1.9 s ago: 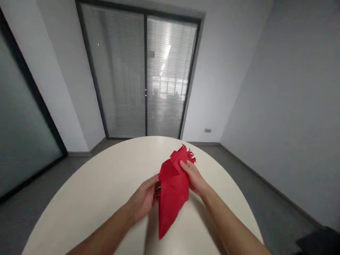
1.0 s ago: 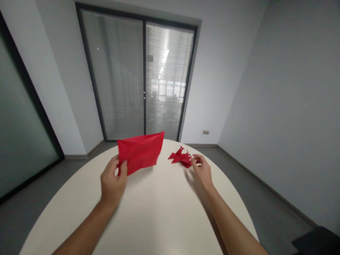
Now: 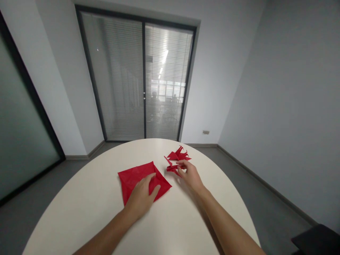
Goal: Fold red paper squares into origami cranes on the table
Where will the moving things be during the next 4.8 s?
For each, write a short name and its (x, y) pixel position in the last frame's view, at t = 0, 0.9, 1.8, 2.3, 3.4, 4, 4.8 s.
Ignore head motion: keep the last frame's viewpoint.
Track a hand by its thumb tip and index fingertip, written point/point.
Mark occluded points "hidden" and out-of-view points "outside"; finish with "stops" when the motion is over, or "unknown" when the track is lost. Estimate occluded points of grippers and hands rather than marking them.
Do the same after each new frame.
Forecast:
red origami crane paper: (173, 167) (155, 174) (158, 177) (156, 178) (158, 175) (161, 182) (153, 174)
left hand: (160, 185)/(157, 174) (153, 175)/(156, 174) (157, 178)/(160, 177) (158, 180)/(159, 178) (160, 179)/(158, 172) (162, 183)/(163, 182) (150, 172)/(152, 174)
right hand: (179, 168)/(176, 164) (161, 178)/(164, 160) (162, 175)/(162, 167) (160, 179)/(159, 174) (159, 179)/(159, 165) (161, 173)/(163, 176) (160, 181)/(156, 181)

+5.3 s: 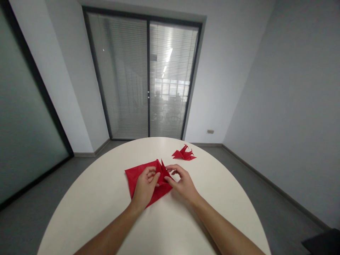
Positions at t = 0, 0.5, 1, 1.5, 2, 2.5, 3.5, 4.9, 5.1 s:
red origami crane paper: (162, 174) (163, 180) (165, 184) (162, 179) (169, 175) (167, 172) (165, 175) (166, 177) (165, 178)
left hand: (161, 172)/(158, 170) (164, 178)/(165, 176) (165, 182)/(168, 177) (167, 176)/(169, 176) (167, 182)/(168, 172) (163, 175)/(162, 176) (164, 174)/(165, 175) (162, 173)/(158, 166) (154, 170)/(157, 165)

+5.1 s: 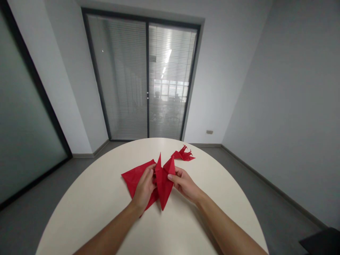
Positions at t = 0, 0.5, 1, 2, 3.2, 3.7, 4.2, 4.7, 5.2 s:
red origami crane paper: (164, 178) (164, 175) (166, 170) (160, 175) (169, 176) (167, 177) (161, 182) (160, 179) (159, 179)
left hand: (154, 170)/(157, 165) (153, 172)/(152, 171) (153, 168)/(153, 166) (159, 178)/(154, 163) (166, 179)/(166, 174) (158, 170)/(161, 168) (155, 173)/(155, 165) (155, 173)/(154, 161) (156, 173)/(152, 164)
right hand: (168, 177)/(164, 172) (173, 165)/(169, 166) (177, 168)/(171, 164) (174, 179)/(166, 168) (171, 170)/(172, 163) (173, 172)/(172, 158) (179, 173)/(180, 180) (173, 180)/(175, 171) (172, 175)/(171, 171)

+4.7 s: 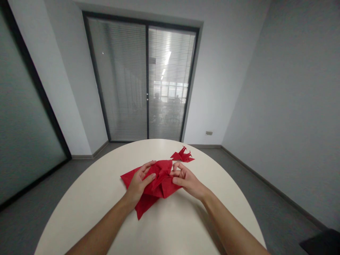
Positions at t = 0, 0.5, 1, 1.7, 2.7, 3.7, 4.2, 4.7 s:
red origami crane paper: (161, 179) (159, 180) (159, 180) (160, 179) (162, 176) (166, 177) (167, 173) (166, 171)
right hand: (174, 180)/(175, 171) (172, 175)/(171, 172) (175, 175)/(177, 173) (178, 168)/(182, 171) (181, 162)/(176, 164) (181, 169)/(176, 158) (184, 165)/(183, 157) (187, 158)/(183, 156)

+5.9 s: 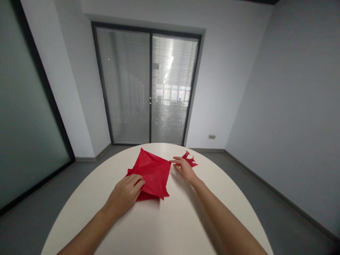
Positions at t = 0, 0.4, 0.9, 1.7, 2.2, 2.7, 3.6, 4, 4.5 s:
red origami crane paper: (151, 174) (148, 178) (152, 185) (154, 194) stops
red origami crane: (192, 162) (189, 162) (189, 170) (177, 187) (173, 190) (172, 193) (170, 184) (172, 185) (172, 188)
left hand: (138, 186)/(145, 186) (140, 186)/(147, 182) (158, 205)/(159, 188) (170, 191)/(167, 187) (163, 188)/(159, 182) (162, 184)/(164, 182) (165, 186)/(159, 177) (169, 191)/(165, 186) (166, 185)/(164, 186)
right hand: (175, 165)/(170, 161) (184, 168)/(188, 158) (191, 171)/(190, 173) (180, 176)/(178, 185) (175, 186)/(171, 183) (172, 194)/(169, 192) (170, 195)/(170, 185) (172, 189)/(175, 187) (175, 186)/(177, 184)

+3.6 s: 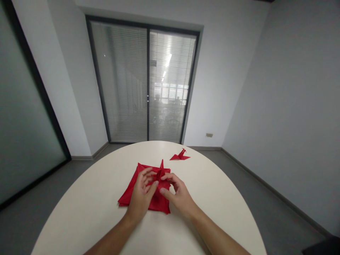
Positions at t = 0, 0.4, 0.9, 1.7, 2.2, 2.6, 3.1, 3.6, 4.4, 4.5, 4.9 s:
red origami crane: (160, 177) (162, 179) (162, 181) (158, 186) (152, 187) (158, 185) (159, 186) (160, 183) (167, 183) (166, 184) (162, 185)
left hand: (157, 181)/(151, 171) (161, 185)/(157, 180) (157, 179)/(156, 180) (156, 178)/(152, 178) (145, 174)/(142, 179) (156, 180)/(155, 185) (156, 179)/(153, 184) (155, 178)/(156, 179) (165, 194)/(164, 191) (165, 193)/(164, 188) (161, 183)/(159, 188)
right hand: (161, 188)/(162, 179) (163, 183)/(166, 182) (166, 180)/(168, 178) (164, 189)/(165, 183) (161, 194)/(161, 191) (161, 188)/(160, 184) (161, 192)/(159, 183) (167, 178)/(165, 175) (167, 174)/(170, 178) (165, 176)/(168, 180) (164, 179)/(166, 181)

